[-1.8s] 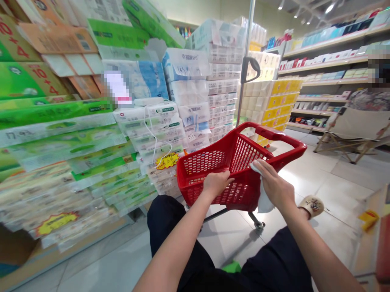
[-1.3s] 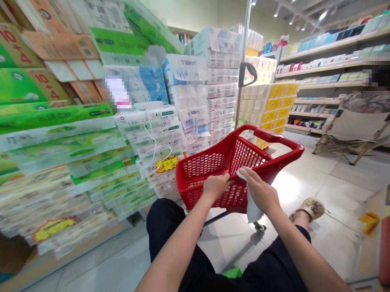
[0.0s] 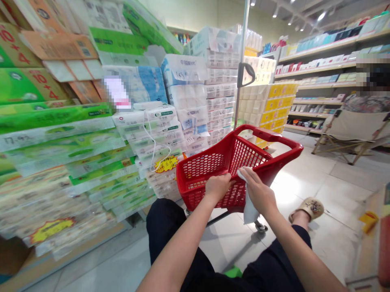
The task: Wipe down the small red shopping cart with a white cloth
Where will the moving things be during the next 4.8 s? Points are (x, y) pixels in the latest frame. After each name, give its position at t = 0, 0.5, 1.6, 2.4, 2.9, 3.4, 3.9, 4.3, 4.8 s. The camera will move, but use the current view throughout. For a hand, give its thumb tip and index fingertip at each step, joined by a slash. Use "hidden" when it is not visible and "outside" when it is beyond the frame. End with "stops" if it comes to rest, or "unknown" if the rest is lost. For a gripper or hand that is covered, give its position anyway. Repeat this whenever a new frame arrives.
white cloth: (249, 200) (251, 200) (242, 208) (256, 202) (258, 201) (257, 203) (239, 215) (245, 211) (250, 207)
left hand: (234, 182)/(228, 179) (236, 183)/(230, 179) (229, 186)/(223, 184) (231, 187)/(225, 185) (232, 187)/(225, 185) (228, 190)/(225, 185) (225, 189)/(220, 188) (229, 188)/(223, 187) (230, 187)/(224, 187)
right hand: (251, 184)/(242, 168) (255, 184)/(246, 166) (244, 189)/(234, 173) (255, 185)/(246, 169) (255, 185)/(247, 169) (255, 185)/(245, 170) (236, 195)/(224, 181) (244, 191)/(233, 175) (250, 188)/(239, 173)

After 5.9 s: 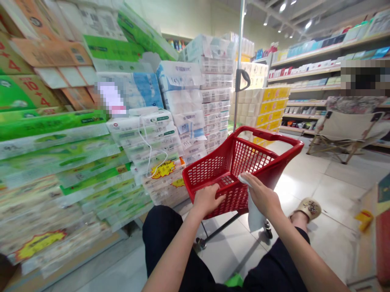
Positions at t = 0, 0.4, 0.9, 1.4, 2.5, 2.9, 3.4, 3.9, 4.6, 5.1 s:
white cloth: (253, 208) (235, 220) (242, 214) (254, 206) (229, 225) (242, 217) (250, 209) (246, 212) (259, 205) (256, 212)
left hand: (224, 196)/(218, 192) (217, 194)/(211, 193) (218, 193)/(212, 192) (219, 195)/(212, 193) (214, 195)/(210, 191) (216, 194)/(210, 193) (214, 196)/(208, 195) (212, 189)/(206, 194) (223, 192)/(217, 191) (223, 192)/(217, 192)
right hand: (252, 187)/(242, 174) (228, 195)/(221, 185) (238, 191)/(228, 179) (249, 184)/(240, 173) (223, 199)/(212, 186) (236, 192)/(226, 180) (243, 186)/(234, 177) (242, 188)/(233, 179) (254, 185)/(246, 175) (251, 188)/(242, 178)

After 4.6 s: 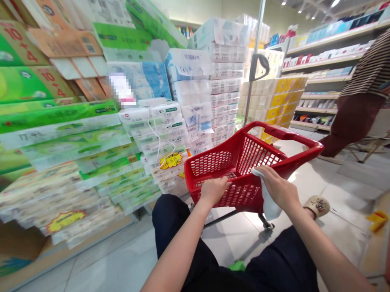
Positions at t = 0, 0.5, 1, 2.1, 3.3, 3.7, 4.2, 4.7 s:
white cloth: (268, 198) (264, 204) (253, 206) (278, 192) (260, 205) (272, 202) (252, 211) (251, 219)
left hand: (230, 184)/(224, 183) (230, 184)/(224, 184) (231, 184)/(225, 184) (234, 190)/(230, 180) (229, 188)/(221, 189) (226, 191)/(221, 189) (230, 190)/(227, 180) (233, 199)/(228, 193)
right hand: (263, 178)/(255, 168) (260, 182)/(250, 171) (253, 184)/(244, 172) (279, 172)/(272, 161) (257, 183)/(250, 170) (265, 180)/(258, 168) (247, 188)/(238, 175) (245, 192)/(236, 180)

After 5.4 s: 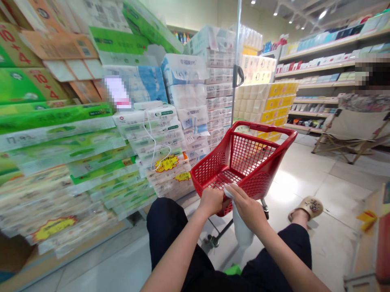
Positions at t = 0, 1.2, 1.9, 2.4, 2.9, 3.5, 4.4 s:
small red shopping cart: (241, 167) (238, 167) (238, 167) (238, 167) (235, 166) stops
white cloth: (241, 223) (248, 222) (247, 229) (249, 221) (251, 225) (248, 229) (225, 210)
left hand: (230, 200)/(222, 197) (233, 203)/(226, 200) (233, 205)/(221, 199) (234, 208)/(224, 199) (237, 206)/(227, 199) (236, 205)/(231, 193) (227, 202)/(229, 191)
right hand: (238, 199)/(227, 186) (243, 197)/(233, 184) (242, 202)/(231, 189) (247, 197)/(238, 184) (247, 202)/(237, 188) (242, 205)/(236, 190) (242, 200)/(236, 184)

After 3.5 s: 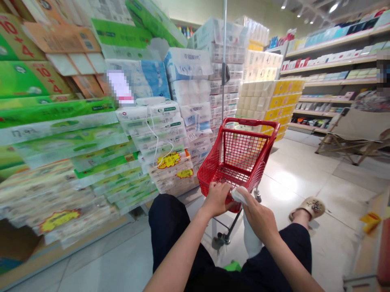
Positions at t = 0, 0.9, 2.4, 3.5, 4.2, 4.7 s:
small red shopping cart: (237, 164) (236, 163) (243, 153) (242, 148) (242, 158) (239, 159)
white cloth: (250, 227) (227, 208) (204, 175) (204, 163) (200, 176) (200, 177)
left hand: (238, 203)/(233, 191) (229, 199)/(231, 189) (226, 179)/(228, 173) (211, 169)/(214, 167) (200, 175)/(206, 169) (202, 176)/(205, 170)
right hand: (245, 203)/(238, 189) (244, 199)/(239, 182) (230, 183)/(237, 186) (224, 182)/(228, 182) (217, 187)/(223, 185) (216, 189)/(222, 187)

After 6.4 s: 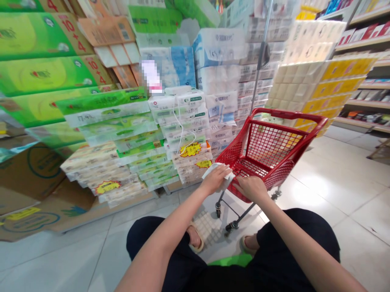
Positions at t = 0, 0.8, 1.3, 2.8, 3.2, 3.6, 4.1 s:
small red shopping cart: (263, 157) (269, 159) (278, 161) (283, 161) stops
white cloth: (218, 172) (225, 174) (244, 187) (269, 198) (256, 172) (255, 170) (255, 168)
left hand: (223, 178)/(232, 171) (228, 172)/(231, 171) (253, 183)/(248, 181) (284, 200)/(276, 193) (263, 166)/(269, 164) (272, 182)/(277, 178) (272, 179)/(276, 175)
right hand: (235, 183)/(240, 182) (248, 191)/(254, 191) (277, 198)/(283, 197) (293, 203)/(288, 196) (289, 196)/(295, 201) (266, 192)/(273, 196) (268, 192)/(272, 195)

